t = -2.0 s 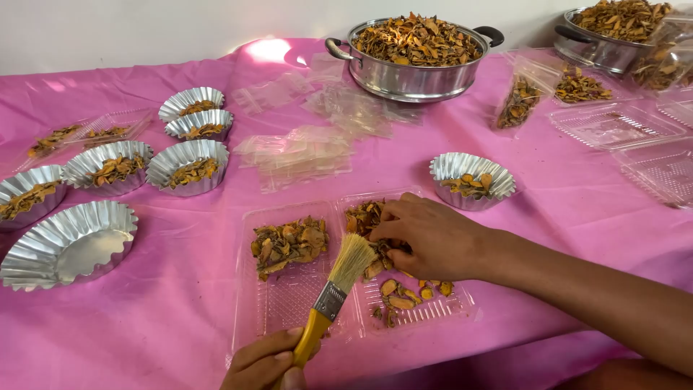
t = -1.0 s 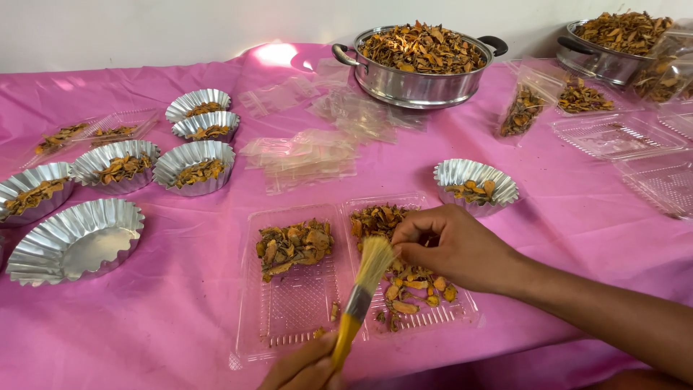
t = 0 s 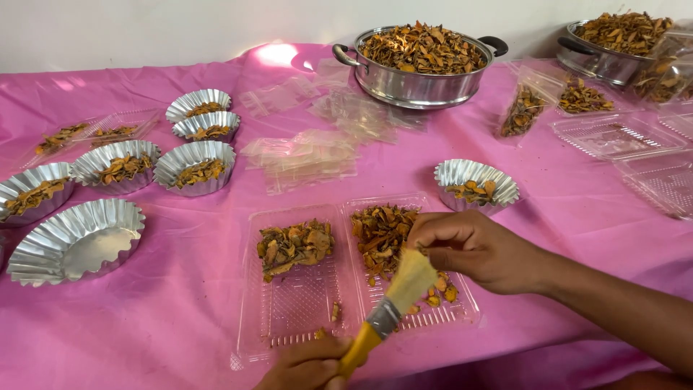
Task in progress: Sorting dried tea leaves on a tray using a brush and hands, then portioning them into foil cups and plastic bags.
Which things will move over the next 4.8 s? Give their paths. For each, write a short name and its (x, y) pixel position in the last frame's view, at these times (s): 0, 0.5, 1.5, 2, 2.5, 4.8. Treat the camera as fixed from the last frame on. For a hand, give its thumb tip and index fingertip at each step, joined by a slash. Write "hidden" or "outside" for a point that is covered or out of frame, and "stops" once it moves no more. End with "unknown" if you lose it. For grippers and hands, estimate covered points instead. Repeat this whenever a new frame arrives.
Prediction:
yellow-handled paintbrush: (383, 319) (371, 331) (320, 316) (374, 304) (340, 315) (394, 308)
small dried leaf piece: (421, 250) (459, 218) hidden hidden hidden hidden
small dried leaf piece: hidden hidden hidden (388, 246) (393, 261) hidden
left hand: (342, 375)/(343, 362) (325, 370)/(334, 361) (277, 380)/(272, 372) (350, 351)/(343, 348) (308, 364)/(326, 342) (383, 363)/(371, 346)
right hand: (419, 257)/(408, 266) (460, 215)/(459, 226) (383, 244)/(381, 246) (391, 253)/(389, 257) (397, 268)/(391, 271) (409, 246)/(415, 265)

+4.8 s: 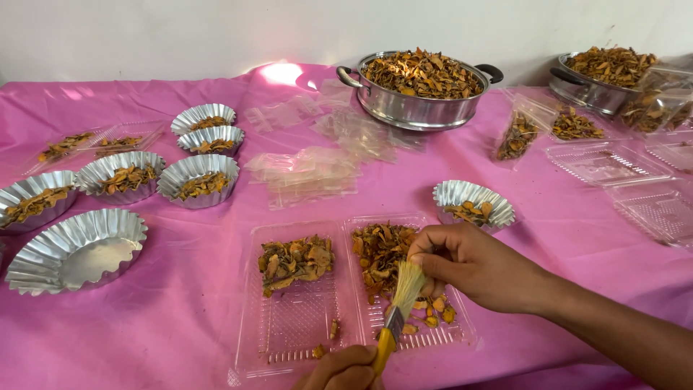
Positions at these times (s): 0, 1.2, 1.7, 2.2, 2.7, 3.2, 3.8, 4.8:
yellow-handled paintbrush: (394, 321) (312, 333) (316, 331) (323, 328) (357, 310) (382, 306) (346, 300) (343, 305)
flat brown dried leaf piece: hidden hidden hidden hidden (419, 234) (422, 244) (452, 206) hidden
left hand: (383, 377)/(371, 359) (256, 387)/(253, 386) outside/(254, 384) outside/(261, 380) (327, 366)/(316, 360) (363, 364)/(354, 349) (324, 353)/(310, 351) (316, 368)/(304, 363)
right hand: (410, 259)/(415, 278) (440, 208)/(453, 214) (413, 237)/(415, 241) (417, 247)/(420, 250) (427, 239)/(432, 233) (426, 258)/(407, 231) (460, 212)/(449, 202) (426, 298)/(436, 285)

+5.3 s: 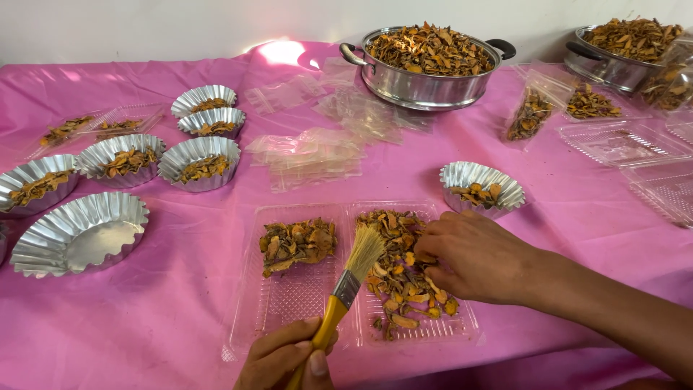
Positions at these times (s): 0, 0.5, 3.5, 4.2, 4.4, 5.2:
right hand: (430, 272)/(434, 269) (431, 262)/(438, 269) (454, 264)/(449, 281) (436, 271)/(421, 270) (424, 304)/(416, 285) (442, 295)/(426, 286)

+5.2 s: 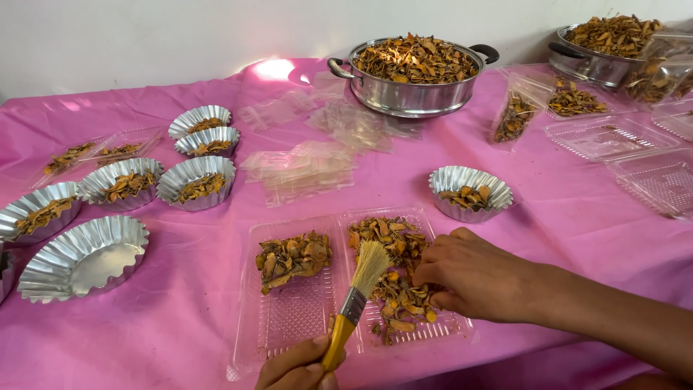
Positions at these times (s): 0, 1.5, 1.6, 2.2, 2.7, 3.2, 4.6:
yellow-handled paintbrush: (352, 307) (382, 317) (364, 318) (395, 324) (386, 327) (398, 318) (353, 322)
thin orange dried leaf piece: hidden (425, 268) (416, 271) (410, 270) (418, 260) (420, 261) hidden
left hand: (327, 376)/(318, 340) (351, 360)/(348, 367) (338, 353)/(344, 366) (377, 363)/(365, 373) (367, 374)/(357, 368) (366, 357)/(358, 365) (322, 379)/(313, 371)
right hand: (438, 299)/(422, 290) (433, 275)/(416, 276) (435, 274)/(418, 273) (427, 280)/(410, 281) (435, 270)/(420, 269) (441, 267)/(425, 268) (422, 271)/(427, 273)

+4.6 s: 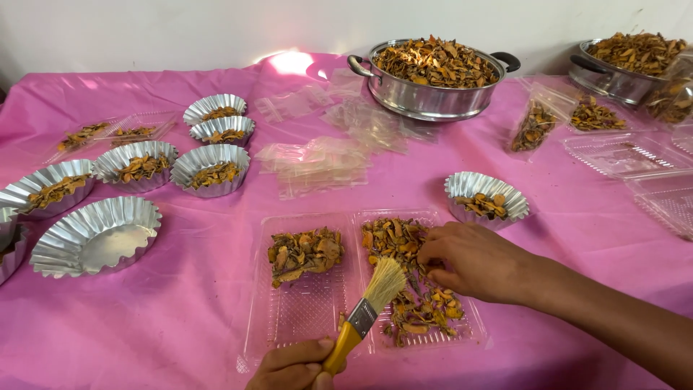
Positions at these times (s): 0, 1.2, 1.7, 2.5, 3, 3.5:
yellow-handled paintbrush: (362, 319) (393, 336) (362, 324) (355, 312) (401, 311) (366, 330)
oblong orange dried leaf piece: hidden (444, 285) (506, 202) hidden hidden hidden
left hand: (328, 373)/(319, 364) (366, 380)/(351, 379) (320, 372)/(314, 367) (315, 369)/(302, 365) (366, 372)/(363, 350) (332, 364)/(347, 366)
right hand: (431, 273)/(436, 276) (450, 278)/(439, 282) (514, 194)/(505, 186) (445, 287)/(450, 287) (429, 260)/(424, 256) (438, 262)/(423, 255)

